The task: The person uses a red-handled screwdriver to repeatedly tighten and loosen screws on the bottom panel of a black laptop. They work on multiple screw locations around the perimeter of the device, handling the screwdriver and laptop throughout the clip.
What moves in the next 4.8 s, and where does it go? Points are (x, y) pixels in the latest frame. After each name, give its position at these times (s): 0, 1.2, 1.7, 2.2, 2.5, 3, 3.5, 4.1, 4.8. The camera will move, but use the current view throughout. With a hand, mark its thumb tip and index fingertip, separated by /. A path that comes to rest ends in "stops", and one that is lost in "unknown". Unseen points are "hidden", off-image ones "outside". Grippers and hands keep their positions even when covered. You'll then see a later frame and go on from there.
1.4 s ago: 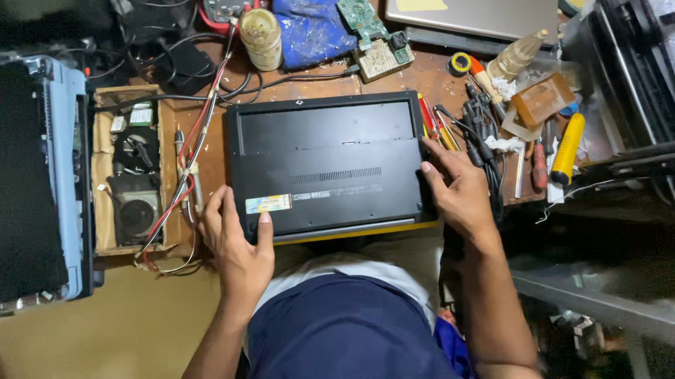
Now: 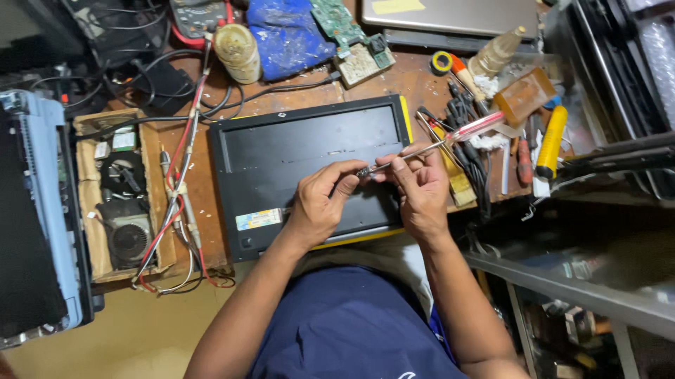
red-handled screwdriver: (443, 142) (434, 153) (434, 154) (436, 154) (436, 153) (435, 152) (431, 150) (431, 154) (429, 160)
left hand: (355, 176)/(365, 165) (360, 184)/(357, 168) (361, 182)/(357, 168) (360, 181)/(356, 164) (360, 180)/(357, 165) (356, 178)/(356, 165) (354, 176)/(351, 165) (353, 175)/(353, 175) (348, 177)/(351, 179)

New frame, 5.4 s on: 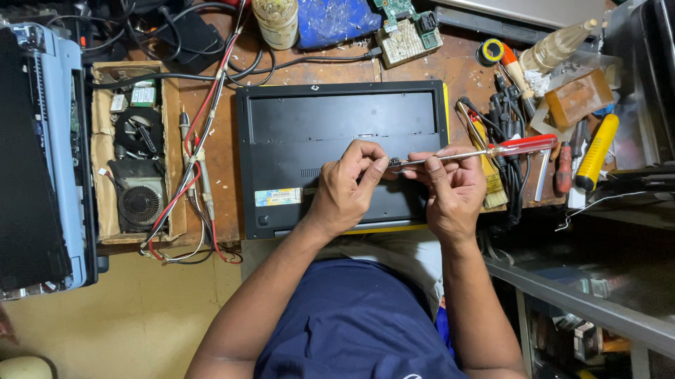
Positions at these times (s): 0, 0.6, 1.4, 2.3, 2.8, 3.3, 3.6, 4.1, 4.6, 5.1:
red-handled screwdriver: (475, 154) (482, 160) (483, 160) (484, 178) (481, 180) (581, 202) (568, 230) (538, 234) (528, 236) (529, 237)
left hand: (382, 158)/(386, 159) (373, 154)/(381, 159) (376, 153)/(378, 158) (369, 147)/(374, 148) (371, 149)/(375, 149) (403, 160)/(404, 165) (465, 184)/(460, 186) stops
right hand: (434, 159)/(440, 157) (445, 160)/(452, 159) (445, 160)/(451, 159) (437, 170)/(447, 169) (430, 170)/(442, 170) (496, 188)/(510, 191) (491, 218)/(505, 218) (483, 228)/(493, 226) (477, 227)/(471, 222) (476, 221)/(483, 226)

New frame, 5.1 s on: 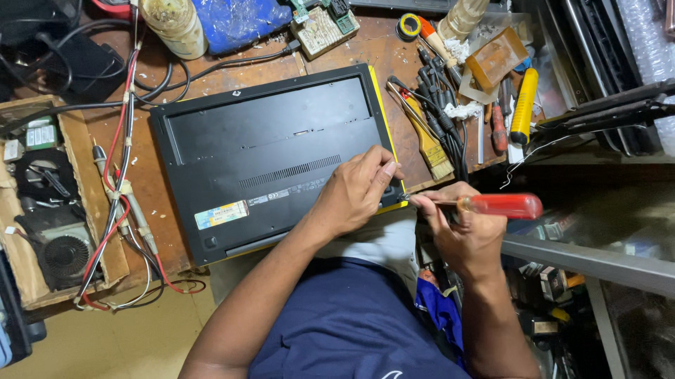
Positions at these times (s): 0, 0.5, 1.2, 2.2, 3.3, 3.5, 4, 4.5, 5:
red-handled screwdriver: (467, 203) (469, 205) (472, 195) (504, 197) (412, 197) (405, 199) (379, 209) (371, 207) (369, 201)
left hand: (398, 165)/(395, 169) (393, 164)/(393, 170) (391, 165)/(391, 172) (378, 161)/(385, 176) (307, 151)/(323, 147) (311, 155)/(326, 150) (348, 210)/(348, 211) (319, 223)/(350, 223) (322, 223)/(367, 213)
right hand: (417, 198)/(425, 201) (417, 199)/(437, 203) (423, 190)/(424, 198) (458, 183)/(454, 180) (360, 204)/(361, 203) (353, 206)/(353, 204) (341, 205)/(358, 215) (374, 222)/(378, 190) (370, 221)/(368, 182)

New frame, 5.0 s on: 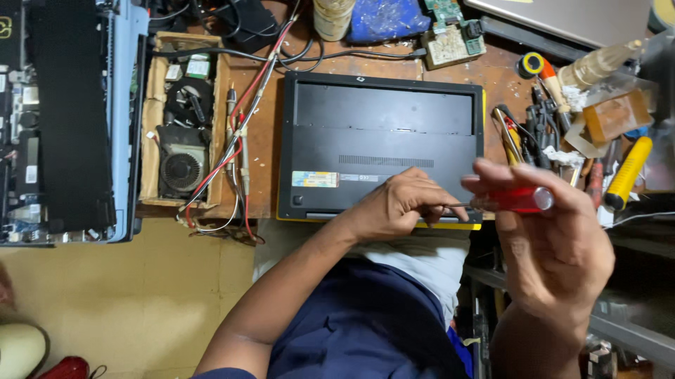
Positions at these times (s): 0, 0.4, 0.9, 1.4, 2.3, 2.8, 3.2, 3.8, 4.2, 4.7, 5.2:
red-handled screwdriver: (485, 202) (482, 209) (480, 209) (473, 214) (483, 160) (472, 157) (472, 155) (468, 157) (470, 156) (472, 158) (475, 160)
left hand: (411, 215)/(463, 218) (422, 202)/(460, 210) (424, 209)/(456, 213) (439, 211)/(456, 215) (392, 191)/(406, 185) (395, 185)/(401, 172) (393, 183)/(397, 173) (391, 181)/(390, 170) (388, 180)/(391, 176) (393, 179)/(391, 169) (400, 184)/(394, 169)
right hand: (504, 212)/(519, 175) (478, 217)/(499, 171) (465, 230)/(497, 180) (463, 216)/(495, 193) (433, 172)/(436, 167) (432, 167)/(433, 162) (433, 164)/(433, 161) (433, 164)/(434, 162) (431, 163)/(431, 162) stops

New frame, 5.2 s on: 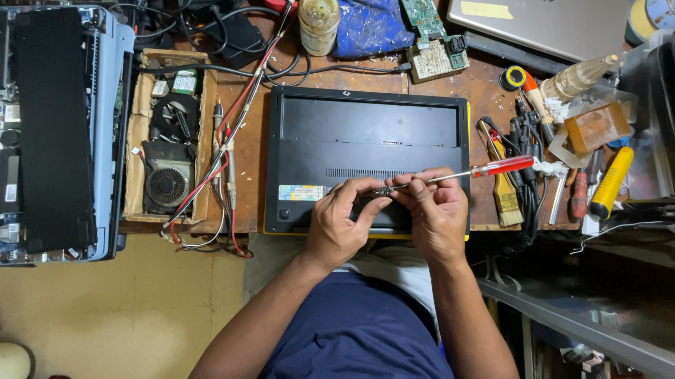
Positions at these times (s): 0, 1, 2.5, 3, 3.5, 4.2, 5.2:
red-handled screwdriver: (461, 174) (463, 178) (461, 181) (463, 185) (468, 188) (466, 188) (457, 210)
left hand: (388, 198)/(381, 183) (377, 192)/(379, 186) (364, 184)/(369, 187) (371, 184)/(376, 186) (376, 185)/(377, 189) (378, 190)/(378, 189) (279, 192)/(289, 182)
right hand: (415, 179)/(418, 178) (420, 179)/(422, 178) (423, 178)/(423, 178) (431, 180)/(430, 180) (431, 179)/(431, 180) (429, 178)/(429, 181) (387, 214)/(391, 217)

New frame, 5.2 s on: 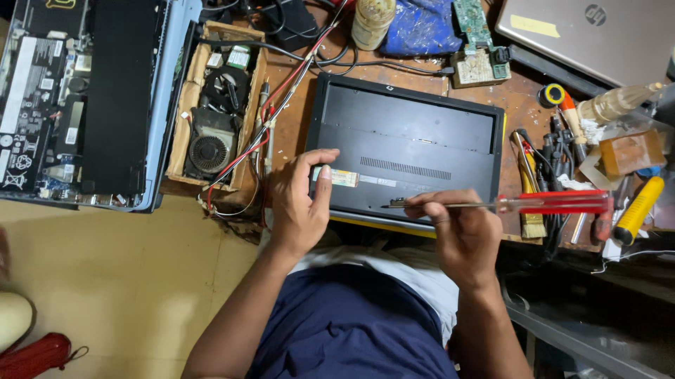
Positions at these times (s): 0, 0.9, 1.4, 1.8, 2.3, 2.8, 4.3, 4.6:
red-handled screwdriver: (496, 204) (401, 215) (408, 198) (394, 195) (393, 212) (432, 179) (442, 151) (443, 151)
left hand: (324, 167)/(334, 159) (382, 208)/(379, 207) (377, 204)/(391, 199) (355, 215)/(386, 202) (372, 204)/(395, 204) (384, 223)/(378, 172) (366, 178)/(365, 164) (367, 180)/(366, 167)
right hand: (425, 201)/(427, 205) (372, 210)/(391, 215) (393, 206)/(403, 185) (385, 235)/(383, 173) (372, 230)/(393, 173) (439, 180)/(441, 161) (404, 162)/(407, 158) (404, 162)/(409, 159)

